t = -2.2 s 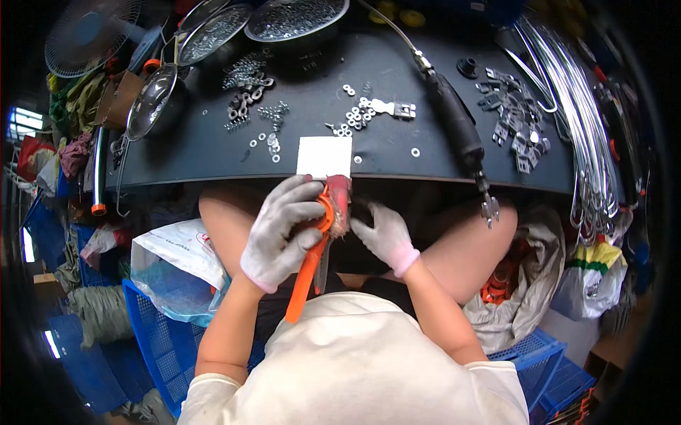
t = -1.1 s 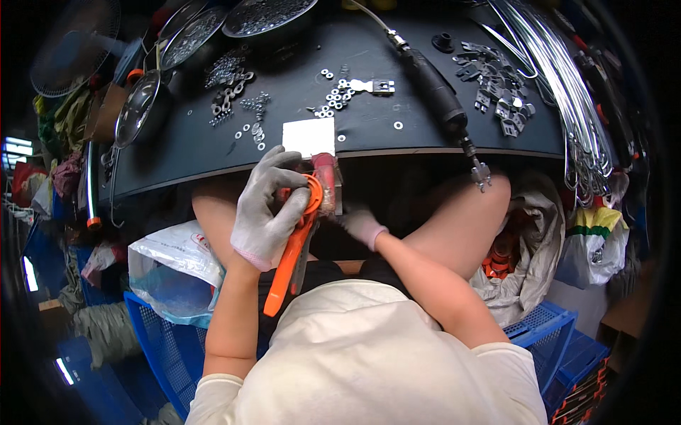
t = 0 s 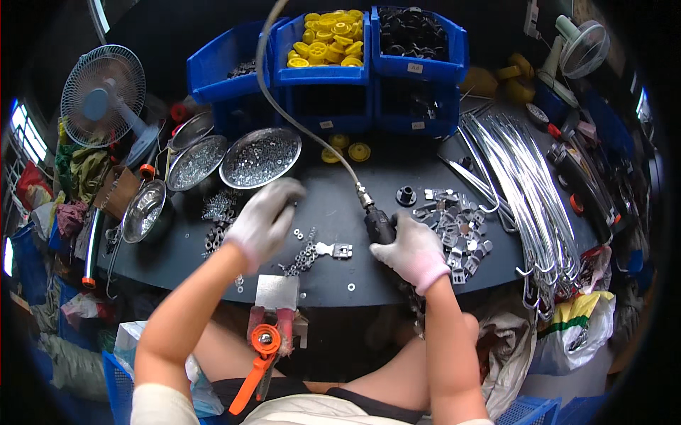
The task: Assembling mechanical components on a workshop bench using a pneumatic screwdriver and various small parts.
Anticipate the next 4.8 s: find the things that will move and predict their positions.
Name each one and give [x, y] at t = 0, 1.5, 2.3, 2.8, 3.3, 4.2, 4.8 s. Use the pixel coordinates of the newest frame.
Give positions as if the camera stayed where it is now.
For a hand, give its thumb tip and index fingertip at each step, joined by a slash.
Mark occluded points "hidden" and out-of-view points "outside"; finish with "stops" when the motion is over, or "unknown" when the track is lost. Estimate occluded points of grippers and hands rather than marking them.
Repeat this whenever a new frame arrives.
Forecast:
black pneumatic screwdriver: [385, 238] [408, 226] [417, 240] [423, 241] [422, 242] [423, 244] [469, 250]
handful of black rings: hidden hidden [351, 148] [342, 186] stops
left hand: [288, 211]/[298, 196] [344, 105]/[347, 94] [353, 152]/[359, 149] [340, 195]/[337, 169] [331, 199]/[340, 160] [406, 93]/[411, 70] [420, 69]/[429, 63]
right hand: [381, 249]/[399, 227] [419, 231]/[392, 221] [434, 221]/[402, 223] [446, 219]/[420, 216] [446, 220]/[421, 217] [445, 233]/[413, 226] [485, 260]/[453, 230]

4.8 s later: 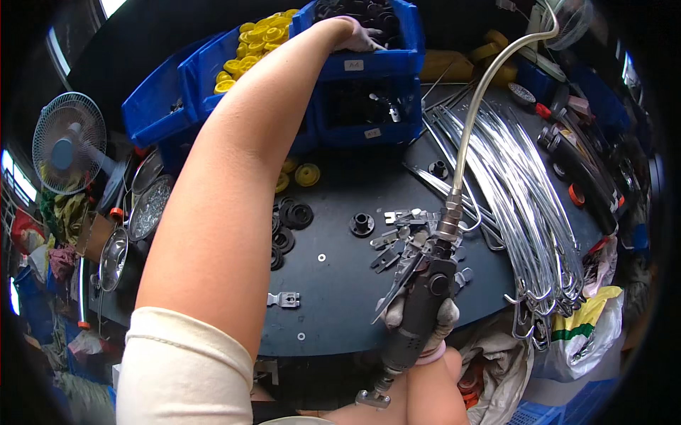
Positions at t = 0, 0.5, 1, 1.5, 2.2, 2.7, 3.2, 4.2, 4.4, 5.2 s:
black pneumatic screwdriver: [421, 311] [429, 298] [406, 301] [424, 296] [439, 301] [437, 305] [426, 303] [389, 319] [408, 309] [418, 295]
handful of black flanged bushings: hidden hidden [358, 29] [362, 5] [362, 194] [353, 198] stops
left hand: [369, 63]/[382, 53] [382, 57]/[369, 37] [372, 49]/[368, 35] [379, 23]/[373, 12] [370, 204]/[366, 174] [387, 34]/outside [389, 42]/[367, 11] [335, 45]/[331, 36] [360, 51]/[358, 49] [366, 42]/[359, 21]
right hand: [454, 306]/[413, 269] [461, 277]/[425, 257] [432, 290]/[392, 267] [453, 277]/[418, 263] [470, 282]/[432, 267] [467, 296]/[426, 274] [457, 296]/[416, 271] [409, 317]/[379, 267] [433, 306]/[405, 264] [444, 286]/[413, 261]

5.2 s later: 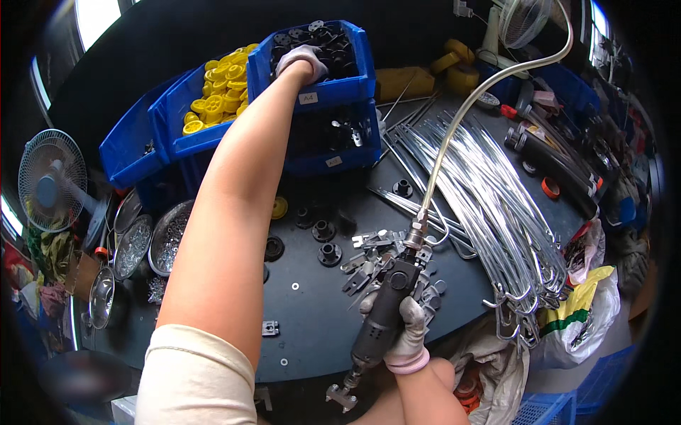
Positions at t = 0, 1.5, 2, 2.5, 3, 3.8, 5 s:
black pneumatic screwdriver: [387, 310] [386, 308] [349, 313] [321, 312] [298, 320] stops
handful of black flanged bushings: [310, 61] [340, 201] [331, 225] stops
black ring seal: hidden hidden hidden hidden hidden [257, 280] [210, 392]
left hand: [323, 70]/[317, 49] [344, 209]/[350, 184] [206, 251]/[222, 193] [245, 416]/[226, 377] [253, 423]/[231, 392] [259, 264]/[255, 247] [210, 403]/[204, 369]
right hand: [412, 299]/[382, 279] [414, 285]/[388, 270] [345, 294]/[344, 282] [300, 294]/[329, 270] [257, 263]/[260, 242] [463, 384]/[471, 376] outside

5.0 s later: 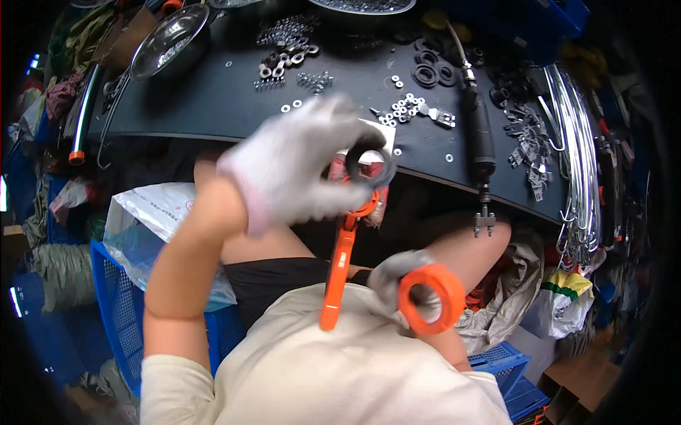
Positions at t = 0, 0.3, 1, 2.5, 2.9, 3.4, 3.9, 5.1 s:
black pneumatic screwdriver: [479, 133] [479, 133] [479, 133] [479, 133] [479, 133] [503, 155] [516, 154] [461, 190]
orange lever handle assembly: [347, 239] [345, 248] [345, 263] [355, 266] [357, 260] [354, 259] [355, 261] [360, 262]
black ring seal: [370, 165] [358, 198] [360, 199] hidden hidden hidden hidden hidden
orange ring cap: [431, 299] [467, 243] [365, 202] [371, 200] [372, 195] [368, 196] [373, 195] [375, 194]
left hand: [361, 182]/[379, 128] [347, 221]/[358, 170] [365, 234]/[366, 165] [385, 232]/[371, 164] [378, 233]/[369, 161] [377, 235]/[360, 161] [387, 227]/[367, 162] [384, 223]/[364, 162]
right hand: [384, 289]/[360, 273] [443, 224]/[433, 189] [411, 175]/[406, 131] [395, 233]/[365, 210] [427, 211]/[390, 187] [520, 133]/[506, 123] [582, 129]/[540, 88] [554, 195]/[535, 88]

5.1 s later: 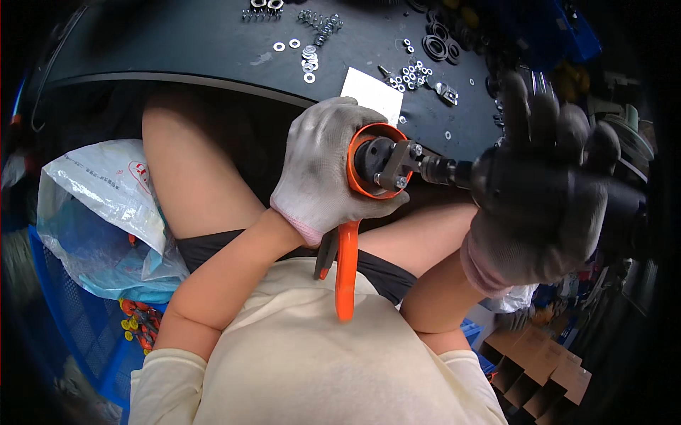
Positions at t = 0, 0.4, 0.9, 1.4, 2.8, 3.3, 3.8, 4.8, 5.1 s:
black pneumatic screwdriver: [553, 197] [560, 120] [570, 116] [585, 143] [572, 155] [567, 175] [599, 169] [618, 166] [589, 126]
orange lever handle assembly: [349, 236] [350, 232] [346, 231] [331, 237] [343, 228] [342, 229] [343, 230] [358, 226] [371, 225]
right hand: [602, 216]/[607, 129] [573, 122]/[562, 29] [562, 87]/[497, 15] [570, 117]/[539, 34] [591, 154]/[593, 116] [627, 151]/[602, 87] [630, 206]/[623, 95] [550, 135]/[557, 54] [513, 86]/[515, 34]

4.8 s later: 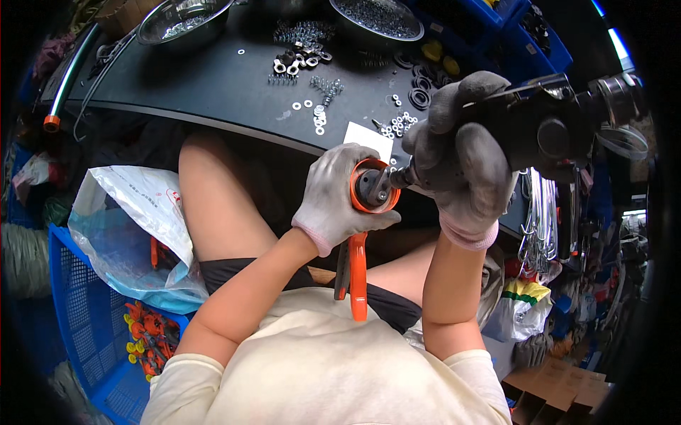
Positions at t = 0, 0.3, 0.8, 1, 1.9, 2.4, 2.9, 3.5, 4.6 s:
black pneumatic screwdriver: [505, 133] [491, 120] [489, 115] [499, 132] [469, 144] [468, 103] [481, 116] [472, 120] [457, 122]
left hand: [386, 218]/[372, 160] [384, 215]/[371, 160] [382, 212]/[368, 159] [380, 215]/[366, 162] [435, 221]/[430, 158] [412, 210]/[406, 121] [381, 223]/[370, 164] [389, 217]/[373, 160] [366, 313]/[367, 283]
right hand: [460, 137]/[467, 83] [436, 115]/[445, 78] [479, 108]/[456, 53] [588, 185]/[522, 76] [541, 141]/[515, 82] [418, 145]/[409, 55] [491, 126]/[428, 59] [456, 113]/[445, 55] [458, 59]/[455, 50]

